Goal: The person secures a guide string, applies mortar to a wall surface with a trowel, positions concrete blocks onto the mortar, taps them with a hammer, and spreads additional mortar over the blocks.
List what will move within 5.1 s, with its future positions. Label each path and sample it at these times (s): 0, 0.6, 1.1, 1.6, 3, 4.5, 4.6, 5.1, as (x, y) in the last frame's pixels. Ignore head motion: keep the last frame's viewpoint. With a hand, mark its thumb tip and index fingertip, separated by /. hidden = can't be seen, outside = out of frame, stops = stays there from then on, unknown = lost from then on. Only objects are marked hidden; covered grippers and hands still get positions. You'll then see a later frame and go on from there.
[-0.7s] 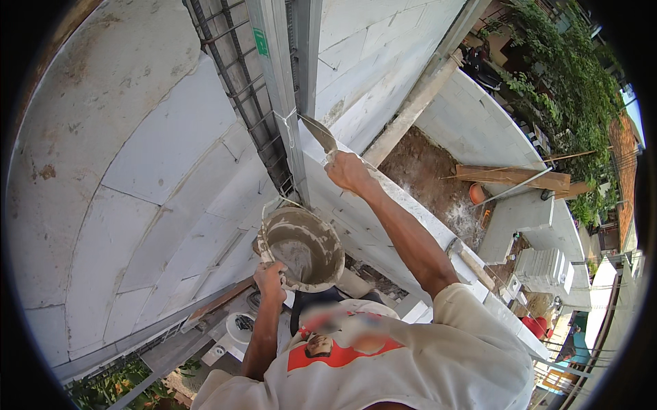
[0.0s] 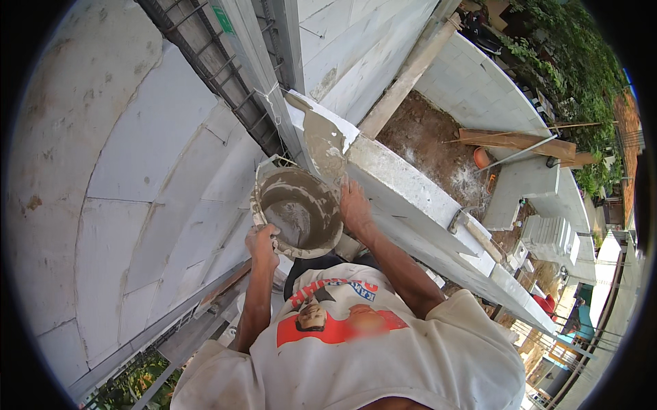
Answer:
mortar-coated bucket: (298, 212) (309, 208) (302, 216) (283, 216) (329, 234) (314, 216) (319, 216) (313, 225)
pointed masonry trowel: (327, 154) (317, 233) (331, 217) (374, 164) (350, 245) (332, 220) (329, 217) (320, 253)
left hand: (273, 228)/(269, 225) (283, 214)/(276, 205) (274, 231)/(266, 231) (261, 234)/(256, 234) (298, 253)/(289, 255) (290, 223)/(280, 219) (293, 222)/(281, 219) (282, 230)/(272, 228)
right hand: (343, 199)/(348, 181) (344, 243)/(344, 240) (358, 240)/(357, 244) (393, 203)/(396, 190) (377, 274)/(378, 275) (354, 251)/(354, 242) (343, 243)/(344, 238) (344, 274)/(345, 272)

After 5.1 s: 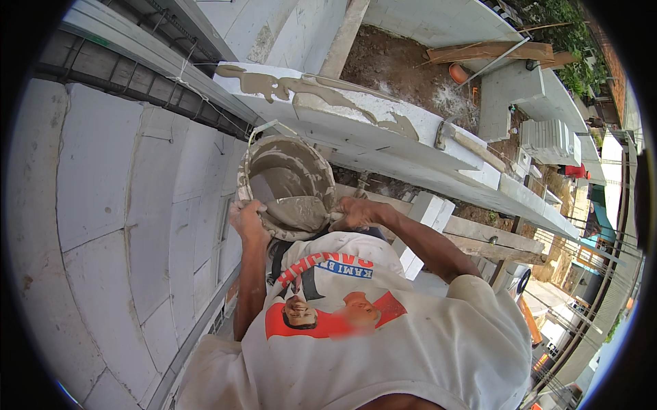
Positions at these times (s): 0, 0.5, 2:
mortar-coated bucket: (287, 187) (274, 190) (290, 193)
pointed masonry trowel: (305, 213) (409, 129) (310, 197)
left hand: (257, 204)/(247, 206) (251, 207)/(249, 209) (288, 209)/(282, 212)
right hand: (337, 228)/(338, 225) (421, 173)/(423, 164) (320, 210)/(322, 209)

